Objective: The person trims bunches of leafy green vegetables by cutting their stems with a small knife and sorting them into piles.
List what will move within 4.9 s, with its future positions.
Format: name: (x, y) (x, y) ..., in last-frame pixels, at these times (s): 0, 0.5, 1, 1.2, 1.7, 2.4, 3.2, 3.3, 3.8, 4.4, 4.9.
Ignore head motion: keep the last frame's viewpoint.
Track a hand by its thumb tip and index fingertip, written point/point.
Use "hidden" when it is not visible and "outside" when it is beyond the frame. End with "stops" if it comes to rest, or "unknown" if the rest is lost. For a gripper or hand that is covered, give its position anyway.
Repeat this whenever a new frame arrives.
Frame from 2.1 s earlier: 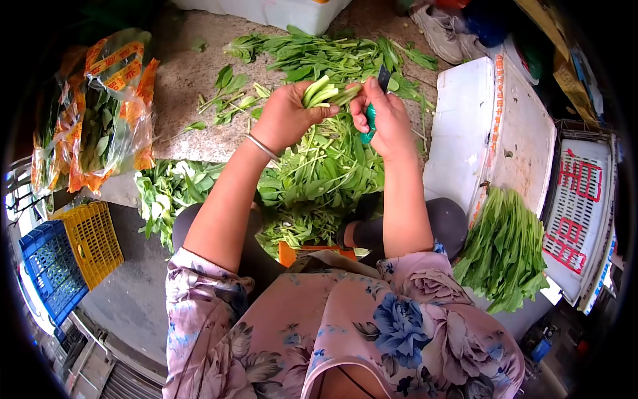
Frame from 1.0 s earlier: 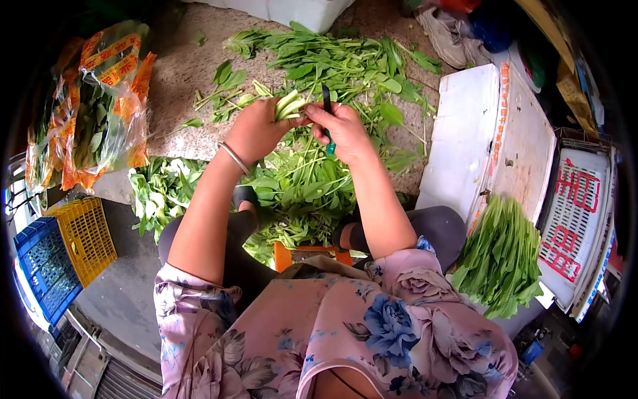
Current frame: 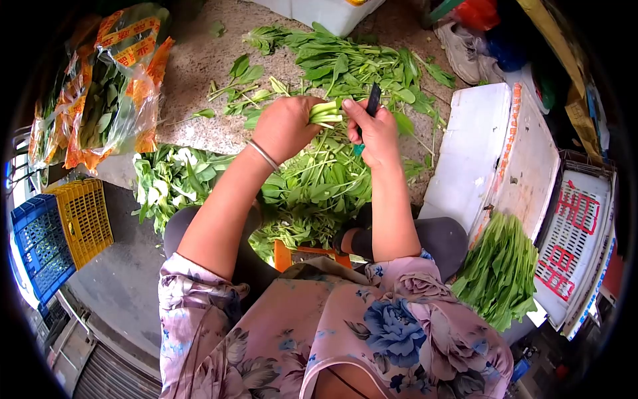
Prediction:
small knife with green handle: (367, 120) (353, 148) (349, 135) (337, 136) (343, 108) (348, 84) (371, 158) (367, 143) (364, 151) (358, 166) (332, 172)
bunch of leafy greens with pale stems: (315, 115) (295, 104) (265, 93) (288, 112) (288, 117) (287, 106) (254, 94) (253, 95) (268, 89) (300, 124) (282, 115)
left hand: (318, 125)/(323, 110) (330, 109)/(326, 112) (274, 96)/(263, 89) (309, 124)/(294, 125) (292, 124)/(287, 107) (284, 115)/(284, 97) (252, 109)/(241, 104) (251, 109)/(240, 104) (261, 106)/(254, 100) (309, 149)/(300, 127) (299, 145)/(292, 126)
right hand: (346, 102)/(346, 111) (350, 107)/(330, 98) (334, 113)/(332, 121) (320, 120)/(317, 125) (347, 102)/(346, 96) (353, 90)/(349, 70) (362, 161)/(370, 150) (356, 144)/(362, 139) (350, 140)/(355, 132) (349, 138)/(342, 141) (334, 138)/(318, 134)

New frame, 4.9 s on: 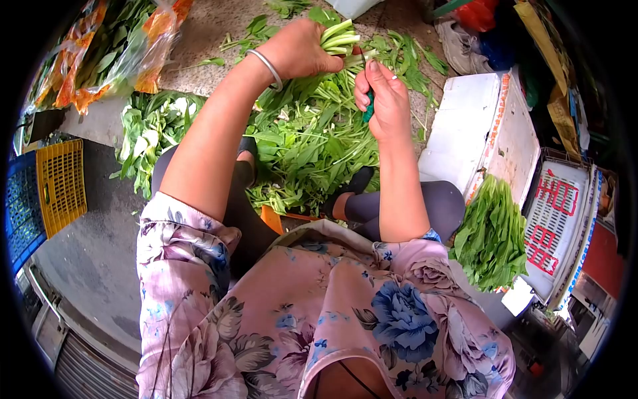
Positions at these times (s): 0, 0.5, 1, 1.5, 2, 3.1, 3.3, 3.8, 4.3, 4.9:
small knife with green handle: (369, 94) (341, 113) (330, 97) (336, 97) (346, 99) (351, 96) (356, 94) (349, 100) (361, 100) (372, 99)
bunch of leafy greens with pale stems: (328, 42) (322, 58) (284, 20) (310, 53) (317, 54) (322, 60) (323, 57) (321, 51) (302, 35) (312, 38)
left hand: (341, 67)/(331, 56) (315, 72)/(306, 59) (287, 24)/(272, 23) (300, 62)/(297, 48) (321, 72)/(311, 66) (319, 75)/(313, 53) (325, 77)/(317, 57) (327, 75)/(313, 64) (296, 49)/(285, 43) (303, 47)/(295, 44)
right hand: (377, 62)/(359, 61) (345, 88)/(337, 95) (324, 100)/(330, 98) (329, 91)/(332, 88) (357, 73)/(341, 76) (338, 84)/(334, 85) (350, 74)/(337, 78) (357, 74)/(345, 79) (349, 102)/(354, 102) (352, 101)/(355, 100)

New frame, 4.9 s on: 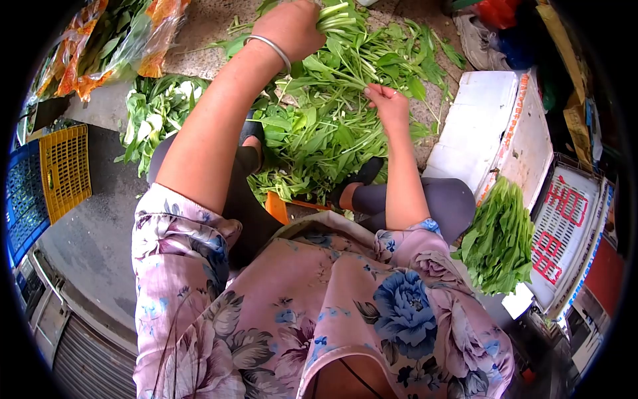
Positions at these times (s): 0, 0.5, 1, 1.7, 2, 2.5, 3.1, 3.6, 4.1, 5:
small knife with green handle: (386, 88) (403, 88) (385, 104) (383, 91) (394, 100) (380, 86) (380, 100) (373, 73) (371, 92) (373, 85)
bunch of leafy greens with pale stems: (324, 21) (351, 59) (340, 50) (338, 46) (326, 35) (334, 41) (335, 50) (309, 14) (321, 13) (331, 47)
left hand: (314, 30)/(305, 27) (350, 87)/(349, 60) (352, 83)/(350, 64) (349, 76)/(345, 62) (336, 52)/(327, 42) (347, 62)/(335, 50) (346, 85)/(331, 61) (313, 26)/(299, 1) (324, 24)/(309, 8) (333, 71)/(334, 48)
right hand: (364, 89)/(368, 88) (393, 68)/(384, 71) (389, 69)/(371, 62) (374, 69)/(367, 65) (384, 82)/(379, 75) (365, 65)/(363, 64) (362, 85)/(358, 87) (362, 76)/(368, 77) (346, 94)/(352, 92) (388, 58)/(356, 56)

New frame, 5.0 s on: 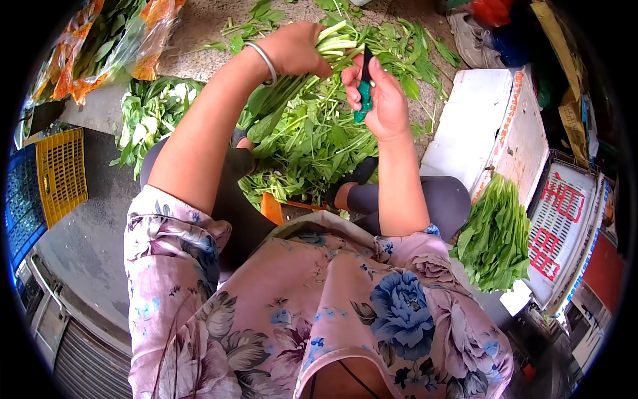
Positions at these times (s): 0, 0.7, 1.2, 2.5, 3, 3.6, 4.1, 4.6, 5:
small knife with green handle: (365, 85) (362, 49) (367, 85) (349, 86) (361, 74) (369, 67) (385, 106) (369, 86) (346, 95)
bunch of leafy greens with pale stems: (323, 47) (294, 32) (300, 28) (321, 57) (310, 67) (295, 27) (316, 45) (309, 45) (305, 47)
left hand: (325, 71)/(326, 48) (325, 47)/(312, 43) (319, 46)/(308, 35) (320, 74)/(327, 53) (307, 85)/(313, 62) (328, 22)/(320, 30) (326, 64)/(314, 44) (328, 67)/(316, 50) (322, 67)/(310, 53)
right hand: (380, 57)/(348, 56) (353, 49)/(359, 49) (363, 64)/(349, 61) (353, 65)/(337, 68) (323, 93)/(318, 102) (359, 70)/(364, 73) (372, 75)/(374, 69) (376, 56)/(355, 59) (344, 57)/(335, 67)

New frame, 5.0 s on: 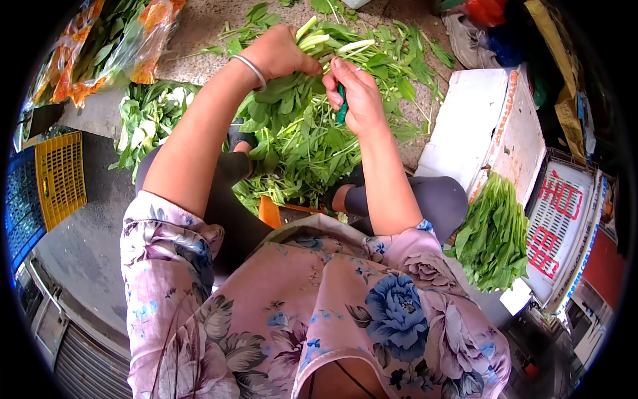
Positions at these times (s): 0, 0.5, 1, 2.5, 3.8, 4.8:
small knife with green handle: (341, 97) (344, 100) (332, 135) (345, 126) (353, 107) (384, 119)
bunch of leafy greens with pale stems: (300, 50) (303, 50) (296, 49) (303, 50) (329, 30) (322, 61)
left hand: (317, 69)/(306, 56) (315, 70)/(311, 55) (314, 68)/(297, 55) (318, 68)/(309, 52) (328, 44)/(319, 30) (326, 81)/(326, 61)
right hand: (339, 60)/(330, 69) (346, 64)/(336, 72) (318, 93)/(313, 103) (334, 85)/(328, 95) (342, 114)/(354, 105) (394, 90)/(380, 79)

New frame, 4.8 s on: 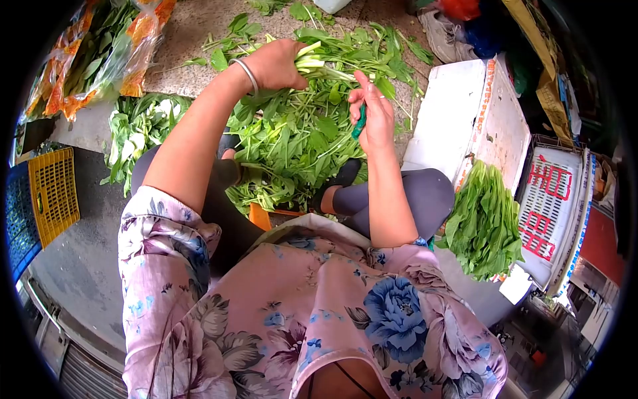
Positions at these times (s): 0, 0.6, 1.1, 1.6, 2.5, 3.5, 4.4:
small knife with green handle: (362, 114) (356, 116) (362, 103) (355, 111) (359, 99) (352, 99) (351, 93)
bunch of leafy greens with pale stems: (299, 63) (295, 61) (293, 58) (284, 51) (293, 52) (307, 67) (307, 69)
left hand: (303, 82)/(303, 63) (306, 85)/(300, 70) (305, 77)/(297, 65) (289, 67)/(278, 54) (301, 73)/(285, 59) (328, 89)/(327, 78) (327, 92)/(327, 79)
right hand: (369, 85)/(356, 77) (363, 83)/(347, 71) (354, 78)/(350, 77) (335, 97)/(335, 94) (358, 65)/(358, 66) (347, 76)/(338, 73) (338, 70)/(335, 72)

